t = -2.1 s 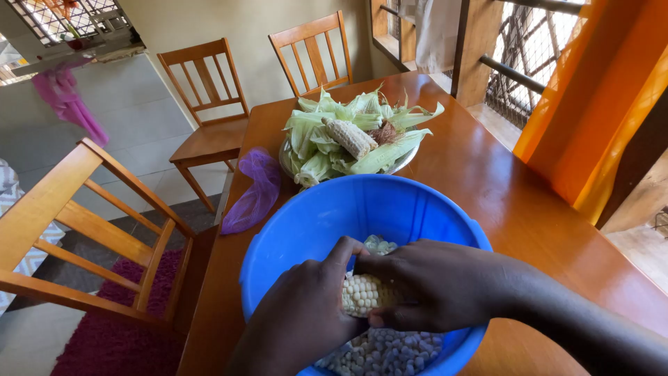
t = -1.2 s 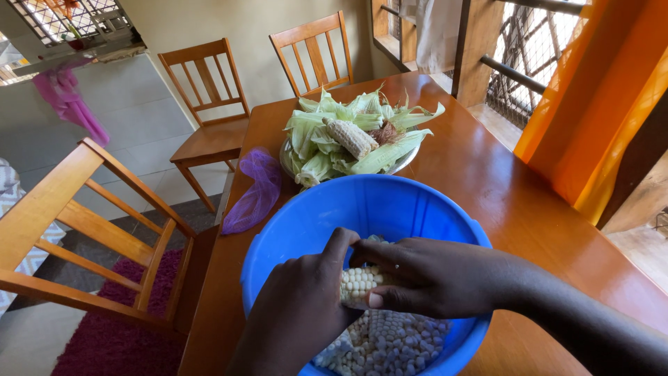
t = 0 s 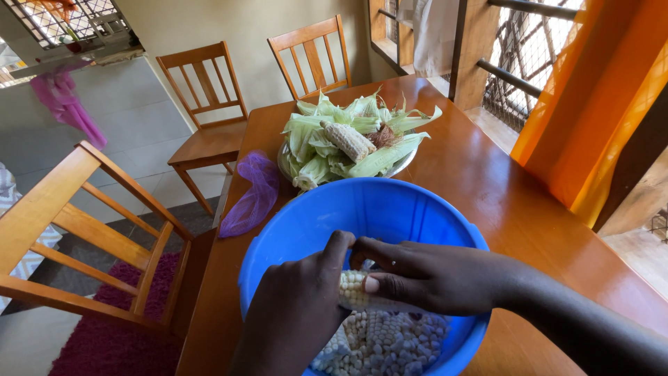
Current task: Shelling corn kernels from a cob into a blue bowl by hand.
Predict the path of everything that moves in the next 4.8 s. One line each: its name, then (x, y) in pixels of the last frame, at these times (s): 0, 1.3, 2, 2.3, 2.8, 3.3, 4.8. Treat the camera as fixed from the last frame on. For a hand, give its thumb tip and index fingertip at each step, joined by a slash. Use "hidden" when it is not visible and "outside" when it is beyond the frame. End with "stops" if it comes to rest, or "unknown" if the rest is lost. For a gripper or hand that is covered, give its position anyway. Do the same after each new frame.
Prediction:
left hand: (345, 292)/(352, 245) (330, 288)/(345, 257) (342, 296)/(346, 269) (358, 298)/(363, 241) (371, 307)/(362, 256) (368, 312)/(370, 243) (378, 314)/(354, 269)
right hand: (368, 287)/(345, 249) (360, 303)/(342, 276) (369, 319)/(337, 272) (378, 324)/(343, 280) (390, 319)/(350, 273) (389, 325)/(349, 262) (385, 333)/(351, 251)

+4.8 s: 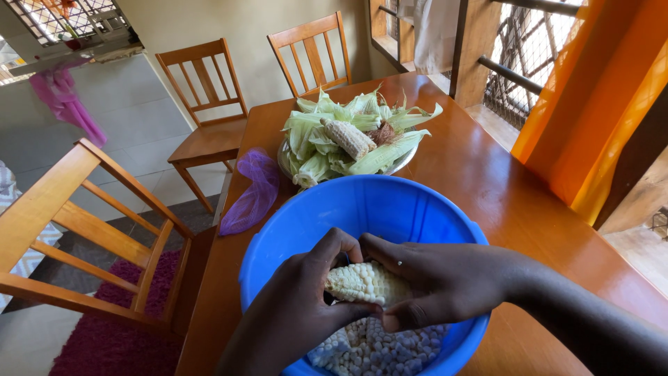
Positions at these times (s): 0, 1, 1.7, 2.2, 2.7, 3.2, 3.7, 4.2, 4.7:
left hand: (380, 312)/(355, 267) (382, 314)/(357, 271) (379, 312)/(360, 272) (372, 314)/(362, 267) (359, 309)/(359, 268) (353, 304)/(354, 265) (361, 301)/(351, 269) (351, 303)/(351, 268) (357, 290)/(348, 265)
right hand: (387, 331)/(353, 248) (380, 318)/(351, 251) (384, 322)/(361, 241) (392, 321)/(366, 237) (393, 307)/(363, 246) (380, 300)/(360, 264) (381, 296)/(360, 239) (363, 272)/(351, 282) (368, 278)/(353, 264)

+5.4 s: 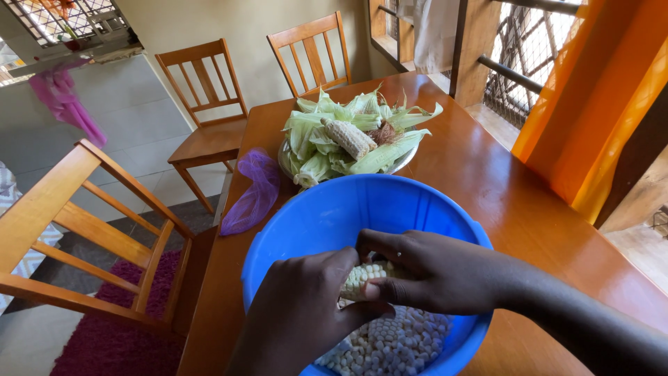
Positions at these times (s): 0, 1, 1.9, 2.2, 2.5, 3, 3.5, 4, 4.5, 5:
left hand: (387, 300)/(349, 283) (381, 302)/(349, 276) (354, 300)/(341, 272) (368, 299)/(345, 274) (380, 295)/(343, 273) (368, 297)/(345, 270) (355, 300)/(346, 269) (391, 308)/(358, 256) (366, 310)/(345, 286) (364, 299)/(348, 269)
right hand: (361, 289)/(365, 278) (373, 274)/(355, 241) (388, 311)/(363, 234) (368, 291)/(362, 271) (363, 297)/(363, 270) (371, 297)/(351, 263) (367, 312)/(372, 270) (371, 280)/(367, 273) (368, 318)/(377, 279) (370, 313)/(363, 267)

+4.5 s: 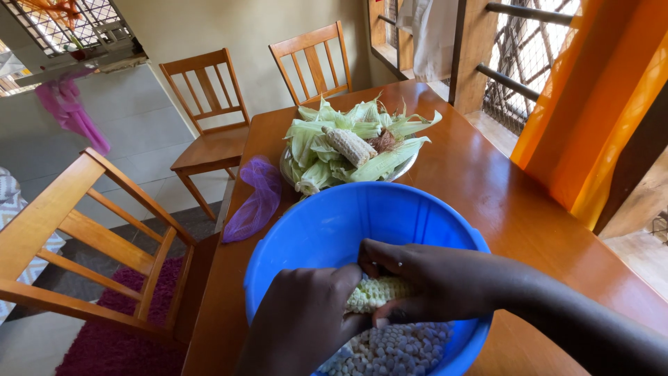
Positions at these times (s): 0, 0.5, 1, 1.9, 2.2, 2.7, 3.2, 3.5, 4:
short corn cob: (376, 294) (376, 285) (373, 291) (373, 293) (371, 292) (371, 296) (370, 298) (374, 296) (366, 276)
left hand: (367, 317)/(346, 292) (366, 306)/(350, 276) (366, 311)/(348, 281) (368, 315)/(356, 278) (374, 315)/(353, 279) (366, 318)/(352, 285) (373, 314)/(350, 295) (374, 318)/(344, 291) (365, 298)/(332, 285)
right hand: (370, 325)/(378, 286) (372, 320)/(364, 274) (392, 317)/(368, 240) (391, 317)/(368, 244) (382, 314)/(363, 246) (383, 321)/(364, 252) (374, 318)/(355, 257) (400, 334)/(371, 248) (366, 303)/(350, 265)

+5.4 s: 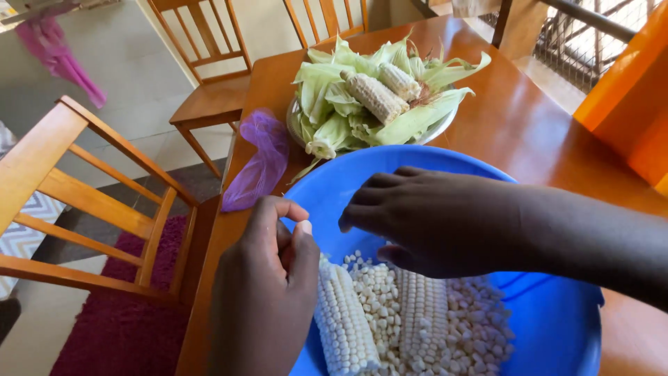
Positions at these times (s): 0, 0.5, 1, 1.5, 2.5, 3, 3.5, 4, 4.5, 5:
plump corn cob with stalk stub: (343, 319) (343, 319) (347, 311) (359, 254) (299, 218) (287, 213) (281, 210) (268, 212) (272, 213) (308, 235)
long corn cob with husk remnant: (423, 311) (423, 311) (423, 311) (423, 311) (423, 311) (422, 297) (460, 237) (433, 251) stops
small tapered corn cob: hidden hidden hidden hidden (376, 305) (376, 305) (376, 305) (370, 325) (415, 213) (408, 212)
left hand: (304, 232)/(305, 228) (299, 225)/(303, 225) (290, 221)/(296, 218) (293, 214)/(276, 183) (323, 232)/(259, 161) (304, 225)/(243, 167) (301, 221)/(241, 172) (280, 223)/(222, 178) (282, 220)/(214, 170) (329, 251)/(279, 194)
right hand: (377, 262)/(346, 234) (448, 306)/(408, 260) (323, 319)/(318, 242) (352, 262)/(302, 179) (430, 249)/(397, 182) (448, 274)/(399, 244) (463, 219)/(476, 188) (367, 304)/(336, 299) (434, 246)/(413, 168) (416, 243)/(404, 183)

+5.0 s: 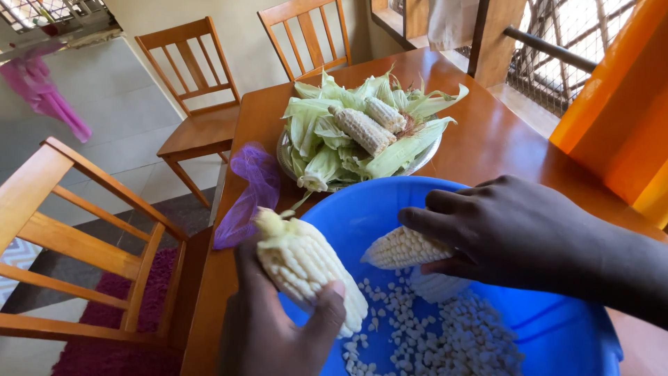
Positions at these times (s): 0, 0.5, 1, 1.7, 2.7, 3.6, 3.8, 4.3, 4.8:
plump corn cob with stalk stub: (310, 273) (340, 309) (343, 300) (363, 318) stops
small tapered corn cob: (412, 248) (420, 250) (430, 249) (443, 258) (449, 288) (434, 361) (431, 363) outside (429, 348)
left hand: (335, 291)/(281, 234) (367, 345)/(322, 274) (349, 318)/(324, 247) (392, 286)/(356, 201) (413, 256)/(415, 177) (426, 340)/(403, 255) (418, 335)/(398, 253) (419, 339)/(392, 264) (424, 339)/(397, 269)
right hand: (421, 276)/(404, 216) (425, 286)/(400, 228) (426, 285)/(405, 228) (430, 304)/(415, 210) (448, 359)/(386, 240) outside/(378, 285) outside/(374, 284) outside/(383, 272) outside/(392, 271)

